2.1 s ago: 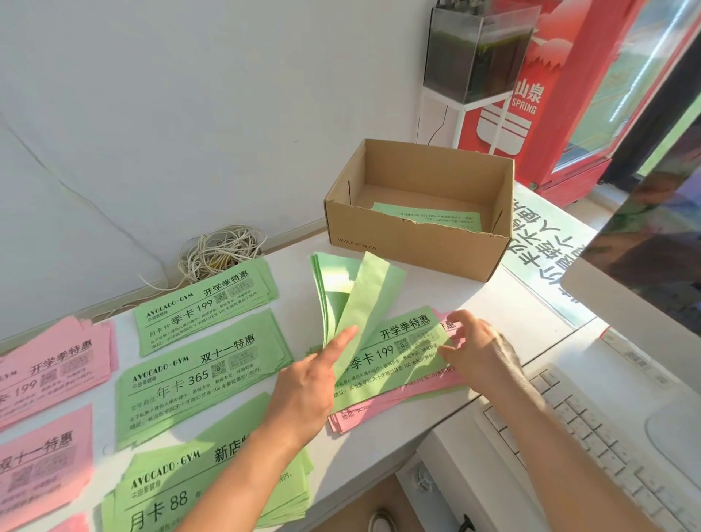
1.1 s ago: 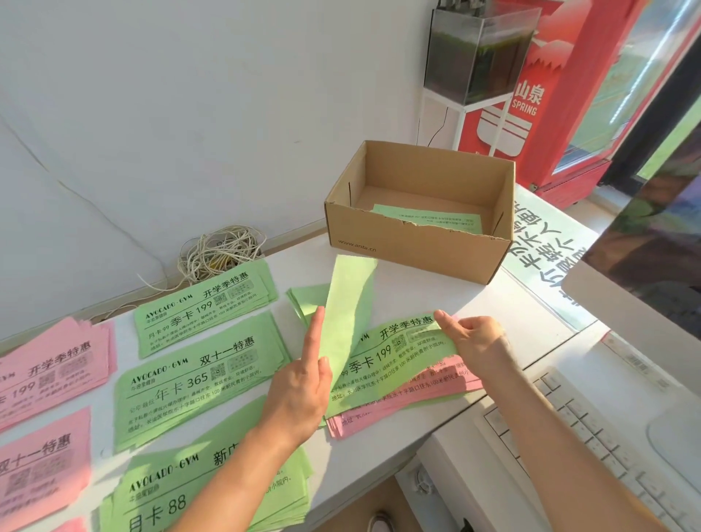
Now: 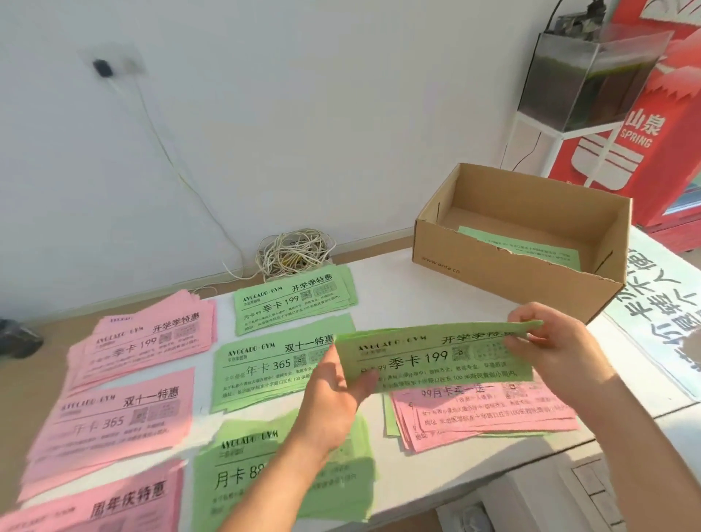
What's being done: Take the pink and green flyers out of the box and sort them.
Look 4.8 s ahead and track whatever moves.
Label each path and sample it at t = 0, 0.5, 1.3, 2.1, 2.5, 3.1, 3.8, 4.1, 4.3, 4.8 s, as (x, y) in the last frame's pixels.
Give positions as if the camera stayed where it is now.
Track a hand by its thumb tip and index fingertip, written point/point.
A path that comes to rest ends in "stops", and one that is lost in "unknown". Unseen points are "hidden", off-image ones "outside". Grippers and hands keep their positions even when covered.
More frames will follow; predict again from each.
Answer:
bunch of green 199 flyers: (436, 354) (315, 394) (282, 287) (294, 292) (293, 298) stops
bunch of pink anniversary flyers: (482, 406) (482, 406) (482, 406) (482, 406) (482, 406) (467, 381) (483, 367) (486, 361) (480, 361) (476, 354)
left hand: (381, 375)/(373, 341) (225, 436)/(228, 412) (260, 333)/(241, 251) (263, 325)/(266, 271) (272, 347)/(273, 288) (446, 431)/(454, 375) (457, 406)/(448, 367) (417, 372)/(450, 323) (419, 383)/(452, 350) (408, 370)/(439, 314)
right hand: (505, 341)/(507, 339) (396, 375)/(363, 363) (337, 259)/(313, 246) (329, 289)/(332, 251) (322, 366)/(323, 317) (475, 412)/(502, 366) (537, 365)/(539, 350) (542, 346)/(547, 334) (520, 376)/(537, 335) (537, 338)/(538, 326)

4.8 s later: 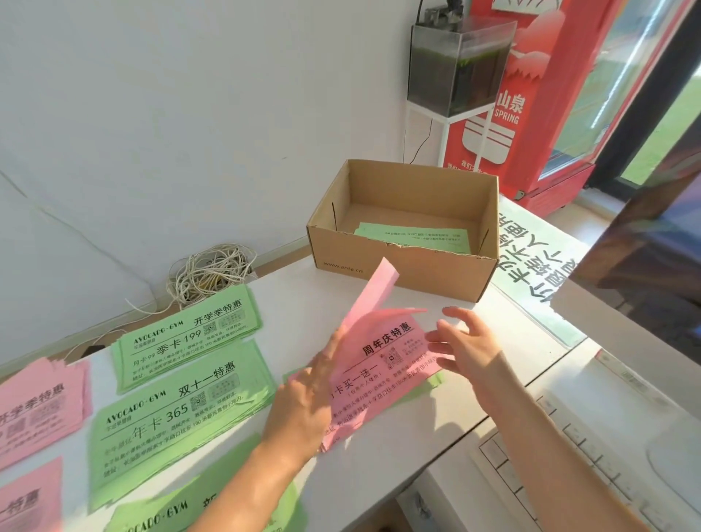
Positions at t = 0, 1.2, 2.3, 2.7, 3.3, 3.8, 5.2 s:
bunch of pink anniversary flyers: (375, 362) (371, 352) (367, 350) (355, 345) (338, 325) (356, 339) (275, 355)
left hand: (320, 389)/(337, 325) (354, 393)/(364, 346) (355, 398)/(339, 414) (349, 386)/(311, 393) (318, 373)/(303, 383) (350, 391)/(339, 387) (176, 411)/(186, 383)
right hand: (436, 326)/(438, 313) (426, 327)/(426, 315) (452, 319)/(447, 306) (433, 318)/(421, 327) (433, 347)/(420, 334) (436, 294)/(411, 332) (319, 337)/(313, 328)

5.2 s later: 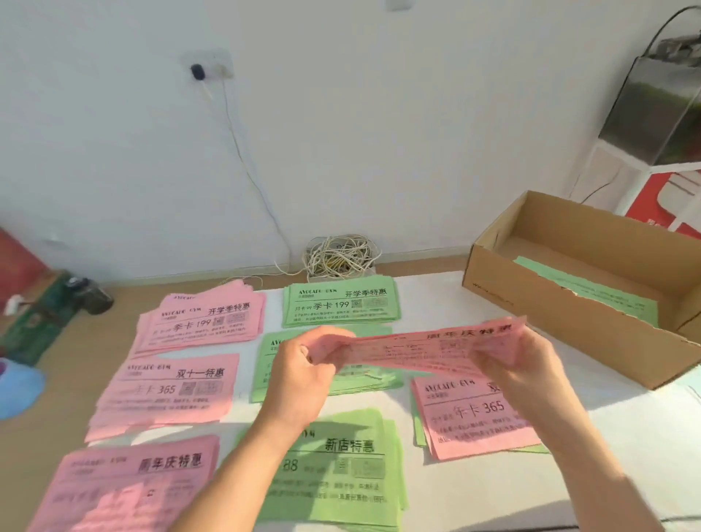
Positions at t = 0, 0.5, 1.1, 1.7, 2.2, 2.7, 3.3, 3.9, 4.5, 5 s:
bunch of pink anniversary flyers: (422, 350) (229, 341) (159, 432) (164, 510) (168, 462) stops
bunch of pink 365 flyers: (476, 415) (476, 415) (476, 415) (476, 415) (476, 415) (487, 403) (493, 413) (486, 410) (491, 399) (481, 394)
left hand: (341, 360)/(359, 342) (129, 348)/(141, 336) (44, 428)/(50, 389) outside/(129, 469) (143, 465)/(154, 437) (447, 438)/(449, 401) (433, 387)/(437, 378) (454, 462)/(447, 424) (463, 444)/(468, 394) (462, 454)/(463, 399)
right hand: (472, 351)/(470, 340) (270, 340)/(257, 293) (175, 408)/(137, 345) outside/(123, 455) (188, 473)/(201, 397) (475, 453)/(480, 394) (574, 392)/(564, 397) (569, 380)/(579, 422) (565, 386)/(565, 370) (543, 409)/(548, 398)

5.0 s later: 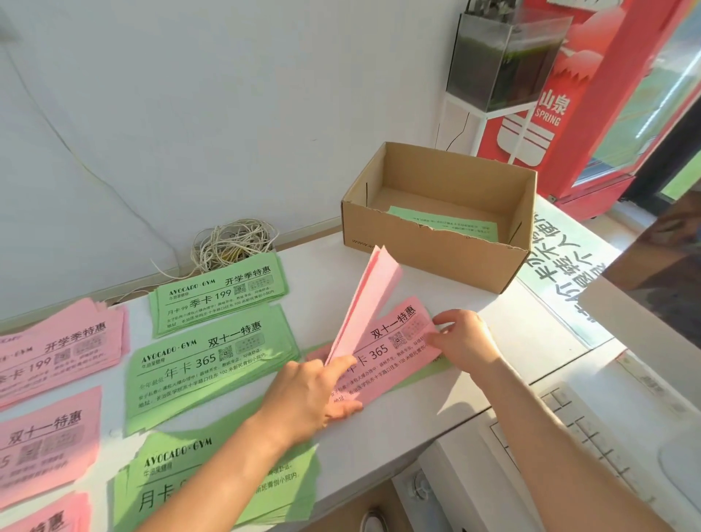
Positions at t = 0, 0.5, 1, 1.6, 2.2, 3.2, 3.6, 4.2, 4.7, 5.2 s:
bunch of pink 365 flyers: (378, 340) (371, 323) (381, 349) (361, 303) (50, 420) (84, 435) (39, 450) stops
bunch of green 88 flyers: (427, 371) (427, 371) (427, 371) (427, 371) (427, 371) (427, 371) (427, 371) (367, 350) (375, 342) (362, 317)
left hand: (365, 400)/(359, 350) (334, 363)/(329, 307) (353, 370)/(330, 393) (295, 338)/(300, 322) outside outside (116, 462)/(128, 455) (326, 420)/(338, 398) (322, 372)/(358, 351) (339, 364)/(328, 375)
right hand: (428, 336)/(432, 325) (455, 278)/(432, 305) (440, 316)/(429, 319) (433, 289)/(422, 281) (79, 407)/(26, 377) (36, 470)/(25, 417) (278, 418)/(282, 368) (443, 335)/(446, 312) (431, 333)/(430, 342) (436, 305)/(419, 324)

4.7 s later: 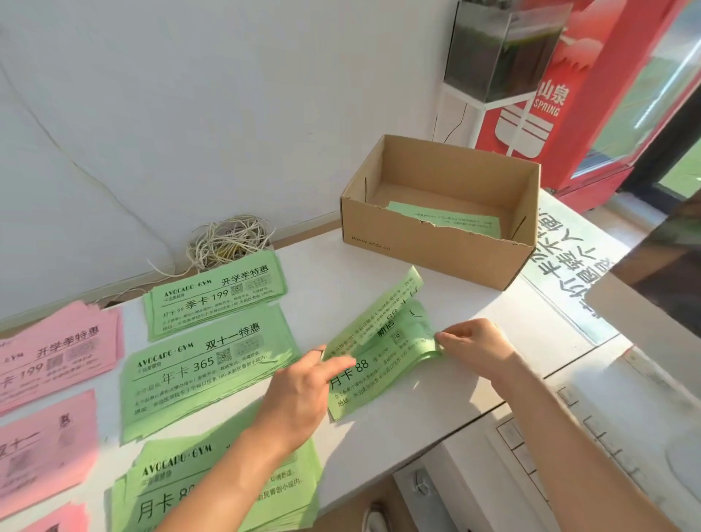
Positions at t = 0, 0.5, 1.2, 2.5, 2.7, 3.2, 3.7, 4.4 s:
bunch of green 88 flyers: (380, 346) (366, 322) (373, 335) (378, 317) (346, 357) (259, 451) (258, 458) hidden
left hand: (324, 375)/(361, 353) (342, 366)/(331, 377) (338, 358)/(311, 377) outside/(190, 434) outside/(189, 441) (155, 500)/(168, 467) (211, 479)/(225, 451) (397, 195)/(393, 201)
right hand: (435, 333)/(434, 341) (440, 304)/(423, 324) (453, 333)/(444, 322) (418, 303)/(406, 287) (379, 354)/(368, 335) (304, 416)/(295, 407) (282, 431)/(293, 395) (470, 191)/(474, 175)

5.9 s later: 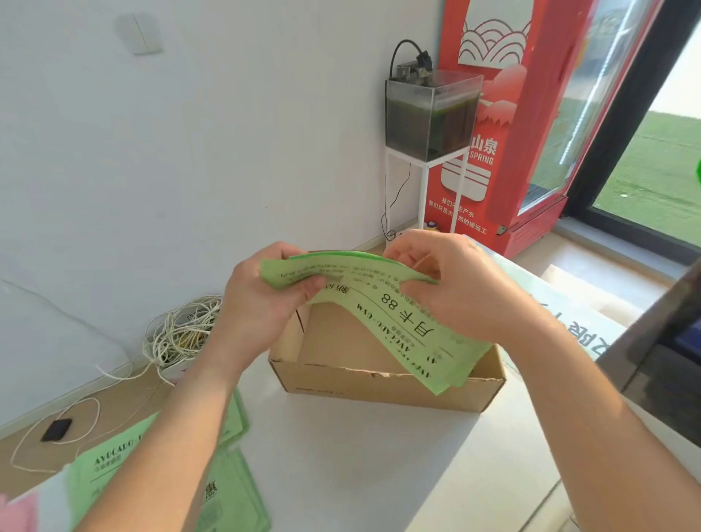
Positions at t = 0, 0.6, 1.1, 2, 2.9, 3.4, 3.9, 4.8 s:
bunch of mixed green flyers: (378, 302) (369, 492) (364, 494) (392, 509) stops
single green 88 flyer: hidden (378, 475) (370, 485) (390, 477) (451, 388) (434, 461) outside outside
open cardboard box: (386, 346) (398, 311) (434, 301) stops
left hand: (326, 279)/(319, 266) (319, 432)/(330, 415) (354, 414)/(378, 415) outside outside/(360, 521) outside outside outside
right hand: (405, 280)/(382, 260) (436, 335)/(444, 337) (397, 457)/(393, 376) (480, 475)/(481, 435) (488, 434)/(485, 430) (449, 497)/(445, 497) (305, 529)/(324, 450) outside

